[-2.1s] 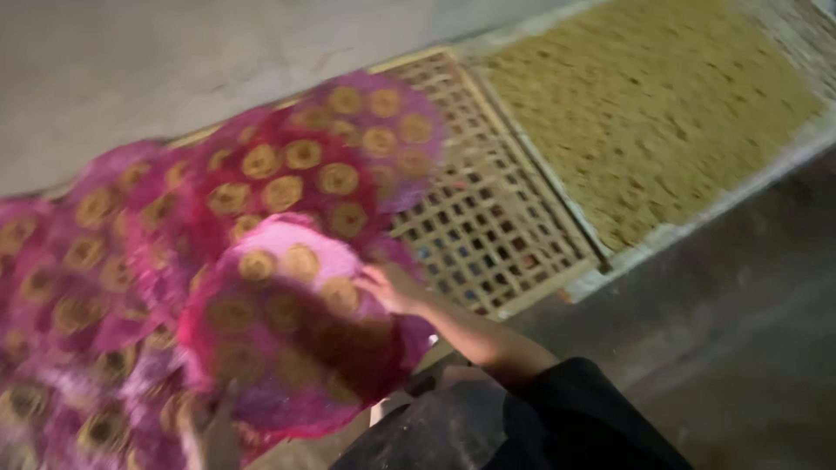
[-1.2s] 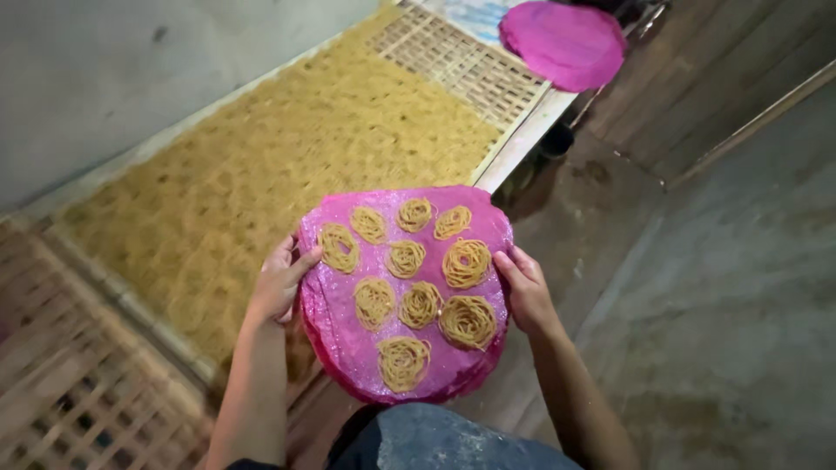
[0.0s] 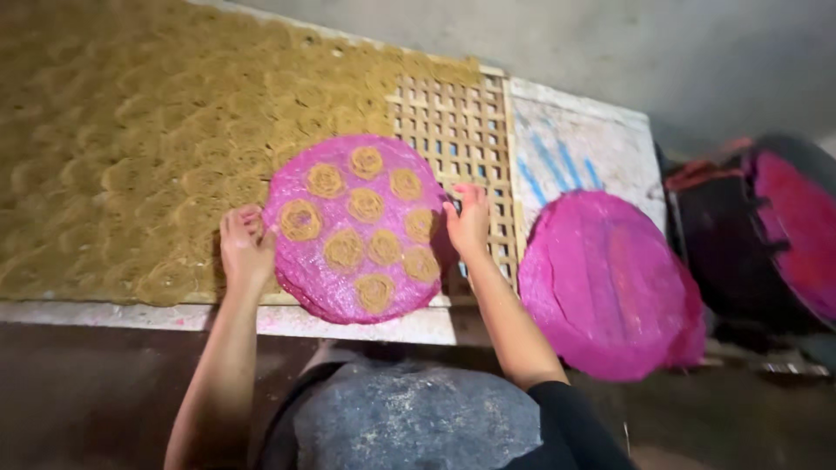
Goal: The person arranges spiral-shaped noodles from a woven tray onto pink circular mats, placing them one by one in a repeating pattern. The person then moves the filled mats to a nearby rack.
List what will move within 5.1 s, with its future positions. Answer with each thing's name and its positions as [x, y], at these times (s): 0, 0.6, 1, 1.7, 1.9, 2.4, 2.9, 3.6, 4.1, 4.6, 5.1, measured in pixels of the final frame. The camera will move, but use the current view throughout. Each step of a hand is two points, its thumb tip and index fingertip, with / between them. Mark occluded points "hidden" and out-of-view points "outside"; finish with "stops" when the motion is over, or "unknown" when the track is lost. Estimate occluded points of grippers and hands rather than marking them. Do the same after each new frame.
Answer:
stack of pink mats with noodles: [358, 231] [343, 255] stops
round pink mat: [358, 227] [343, 252] stops
spiral noodle nest: [406, 184] [400, 178] [476, 100] [471, 102] [471, 102] [471, 102] [471, 102] [471, 102] [471, 102] [471, 102] hidden
spiral noodle nest: [366, 162] [366, 162] [383, 110] [456, 78] [431, 78] hidden hidden hidden hidden hidden hidden
spiral noodle nest: [325, 180] [325, 180] [325, 180] [325, 180] [325, 180] [317, 208] [307, 201] [391, 138] [424, 109] hidden hidden
spiral noodle nest: [364, 205] [364, 205] [364, 205] [364, 205] [364, 205] [364, 205] [364, 205] [364, 205] [352, 235] [426, 140] [453, 92]
spiral noodle nest: [421, 225] [421, 225] [421, 225] [421, 225] [421, 225] [421, 225] [421, 225] [421, 225] [421, 225] [421, 225] [410, 248]
left hand: [278, 225]/[261, 205] [346, 184]/[330, 174] [361, 164]/[352, 158] [421, 144]/[415, 130] [377, 195]/[365, 168] [305, 220]/[290, 214] [306, 187]/[297, 187] [342, 225]/[328, 202] [341, 242]/[334, 235] [379, 214]/[380, 201] [397, 251]/[398, 239]
right hand: [443, 203]/[449, 191] [412, 178]/[408, 179] [480, 103]/[484, 95] [432, 126]/[429, 125] [418, 116]/[419, 116] [385, 150]/[382, 137] [342, 196]/[333, 199] [399, 143]/[397, 135] [422, 127]/[429, 107] [430, 144]/[426, 131] [442, 111]/[446, 91]

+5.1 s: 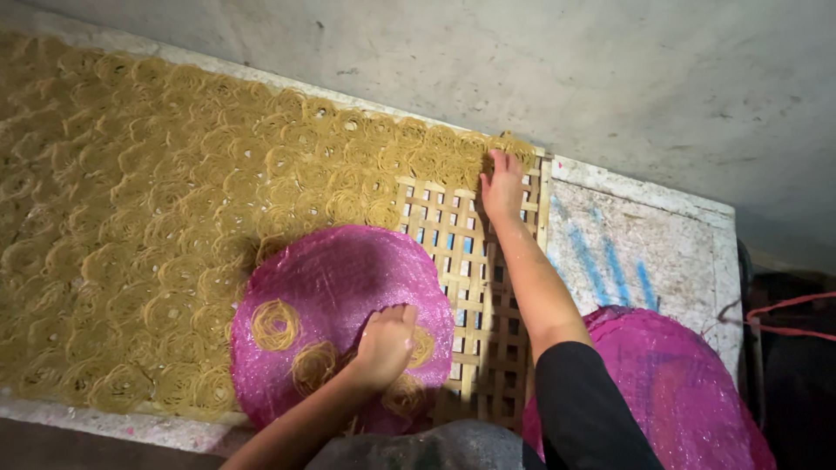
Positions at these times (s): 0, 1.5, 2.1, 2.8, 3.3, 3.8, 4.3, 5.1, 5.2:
stack of pink mats with noodles: [342, 332] [342, 332] [342, 332] [342, 325] [349, 331] [357, 339] [350, 328] [340, 319] [344, 315]
round pink mat: [342, 329] [342, 329] [342, 329] [341, 322] [347, 328] [355, 336] [347, 326] [333, 312] [336, 308]
spiral noodle nest: [274, 325] [274, 325] [271, 306] [286, 308] [359, 296] [431, 176] hidden hidden hidden
spiral noodle nest: [315, 367] [314, 351] [521, 191] hidden hidden hidden hidden hidden hidden
spiral noodle nest: [364, 369] [364, 369] [364, 369] [364, 369] [364, 369] [364, 369] [368, 367] [331, 326] [331, 324]
left hand: [405, 339]/[409, 323] [331, 357]/[324, 345] [289, 314]/[258, 287] [241, 313]/[243, 309] [239, 331]/[256, 336] [254, 356]/[252, 340] [286, 392]/[303, 375] [242, 375]/[225, 335] [249, 380]/[225, 337]
right hand: [482, 176]/[488, 156] [432, 257]/[427, 251] [522, 191]/[525, 175] [382, 273]/[375, 257] [345, 308]/[339, 303] [424, 186]/[425, 169] [361, 352]/[373, 346] [324, 346]/[333, 325] [314, 355]/[319, 336]

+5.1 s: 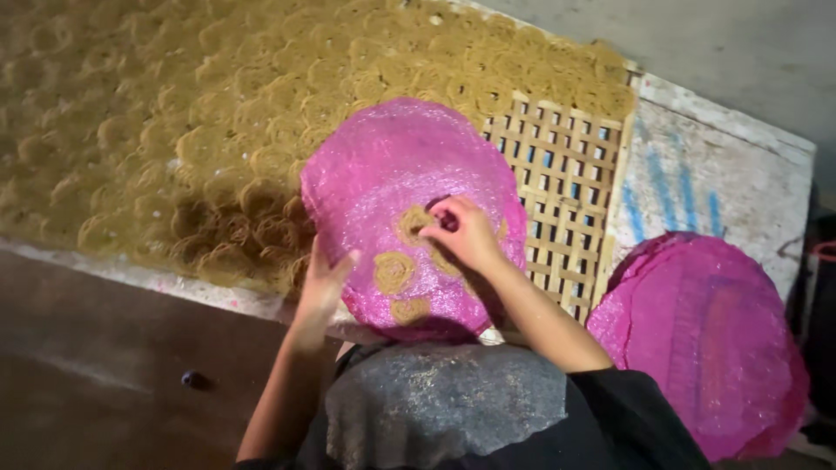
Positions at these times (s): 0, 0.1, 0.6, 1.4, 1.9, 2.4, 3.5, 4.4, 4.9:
round pink mat: [411, 215] [415, 212] [403, 207] [403, 207] [403, 207] [403, 207] [403, 207] [403, 207] [393, 203]
spiral noodle nest: [417, 225] [417, 223] [405, 228] [515, 104] hidden hidden hidden hidden hidden
spiral noodle nest: [448, 257] [448, 257] [448, 257] [448, 257] [449, 242] [439, 243] hidden hidden hidden
spiral noodle nest: [393, 272] [393, 272] [393, 272] [401, 269] [404, 292] [405, 253] [502, 146] [600, 97] hidden
left hand: [355, 253]/[331, 219] [360, 258]/[334, 220] [353, 259]/[338, 225] [394, 274]/[396, 261] [401, 287]/[406, 278] [395, 253]/[402, 247] [487, 167]/[490, 135] [490, 246]/[502, 222] [462, 251]/[474, 230]
right hand: [427, 233]/[435, 215] [417, 241]/[423, 224] [412, 240]/[416, 239] [514, 106]/[525, 85] [428, 277]/[441, 259] [443, 253]/[446, 250] [511, 141]/[495, 147] [576, 112]/[596, 84] [488, 177]/[495, 172]

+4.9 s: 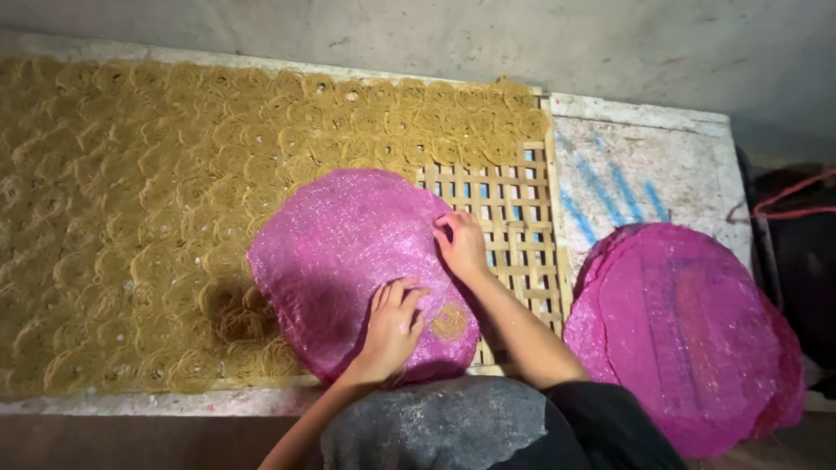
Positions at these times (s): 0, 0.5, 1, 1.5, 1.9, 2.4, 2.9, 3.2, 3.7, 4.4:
stack of pink mats with noodles: [366, 279] [366, 279] [366, 279] [366, 279] [366, 279] [366, 279] [366, 279] [366, 279] [366, 279] [389, 295]
round pink mat: [355, 274] [663, 290] [656, 331] stops
spiral noodle nest: hidden [383, 219] [402, 212] [492, 185] [501, 178] [572, 150] [552, 146] [537, 146] hidden hidden
spiral noodle nest: hidden [425, 224] [425, 224] [459, 216] [468, 216] [453, 221] [453, 211] [451, 212] [428, 222] [431, 192]
left hand: [419, 315]/[425, 292] [374, 232]/[366, 213] [406, 212]/[403, 203] [419, 242]/[413, 215] [460, 222]/[454, 187] [458, 210]/[461, 206] [453, 202]/[454, 194] [448, 205]/[448, 193] [422, 224]/[425, 203] [312, 284]/[284, 260]
right hand: [436, 233]/[441, 226] [746, 344]/[754, 339] [482, 240]/[474, 232] [509, 170]/[504, 167] [491, 188]/[490, 176] [571, 148]/[575, 131] [549, 150]/[555, 135] [545, 145]/[550, 129] [446, 216]/[440, 216] [418, 212]/[420, 194]

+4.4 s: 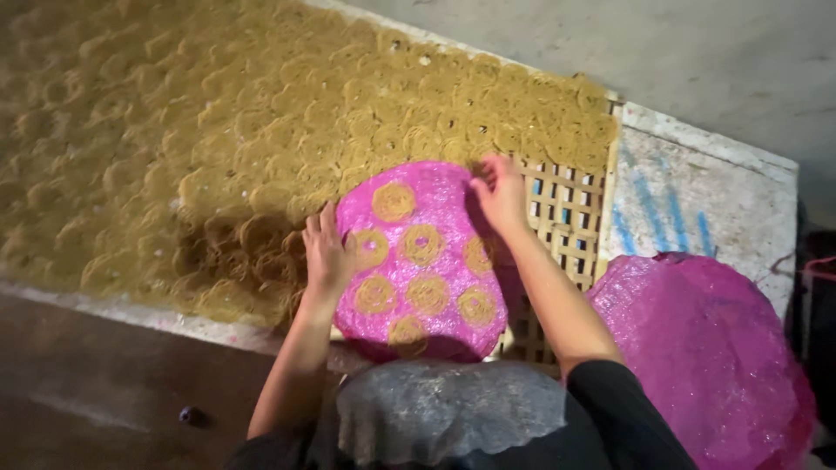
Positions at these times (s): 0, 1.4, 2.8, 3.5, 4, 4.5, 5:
stack of pink mats with noodles: [418, 264] [359, 241] stops
round pink mat: [418, 261] [360, 235] [359, 245] [356, 239] stops
spiral noodle nest: [393, 201] [393, 201] [420, 177] [528, 160] hidden hidden hidden
spiral noodle nest: [482, 253] [482, 253] [482, 253] [409, 221] [456, 230] [553, 179] [542, 175]
left hand: [352, 234]/[331, 205] [272, 214]/[275, 199] [286, 196]/[267, 161] [405, 218]/[395, 198] [432, 229]/[421, 209] [344, 211]/[332, 202] [418, 242]/[411, 230]
right hand: [469, 187]/[475, 170] [396, 240]/[401, 231] [434, 176]/[438, 176] [514, 172]/[523, 157] [470, 223]/[463, 219] [556, 170]/[561, 160] [428, 230]/[419, 231]

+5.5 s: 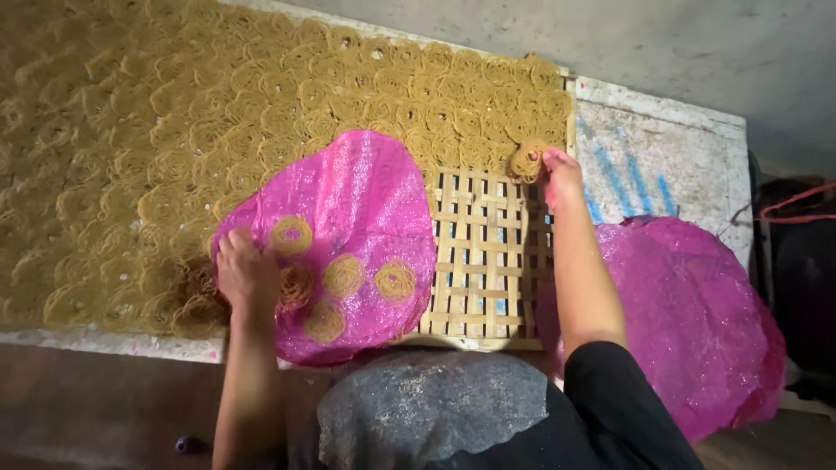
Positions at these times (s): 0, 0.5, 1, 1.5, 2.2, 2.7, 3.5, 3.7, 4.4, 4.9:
round pink mat: [329, 248] [361, 242] [370, 239] [325, 252] [371, 227] [385, 221] [346, 246] [348, 245] [368, 217] [338, 248]
spiral noodle nest: [291, 235] [291, 235] [384, 248] [559, 159] hidden hidden hidden hidden hidden hidden
spiral noodle nest: [294, 286] [294, 286] [294, 286] [294, 286] [371, 252] [381, 264] [468, 179] hidden hidden hidden
spiral noodle nest: [323, 321] [323, 321] [323, 321] [323, 321] [323, 321] [323, 321] [323, 321] [323, 321] [401, 282] [482, 188]
left hand: [269, 247]/[247, 240] [305, 231]/[303, 236] [345, 241]/[349, 245] [233, 259]/[224, 255] [347, 261]/[350, 260] [361, 263]/[361, 265] [291, 291]/[287, 283] [301, 299]/[300, 290] [367, 284]/[376, 279] [298, 286]/[289, 275]
right hand: [543, 154]/[542, 148] [430, 203]/[426, 189] [383, 241]/[376, 236] [561, 156]/[560, 150] [376, 258]/[372, 240] [395, 246]/[381, 240] [475, 175]/[472, 167] [467, 184]/[476, 166] [402, 283]/[402, 283] [497, 180]/[496, 173]

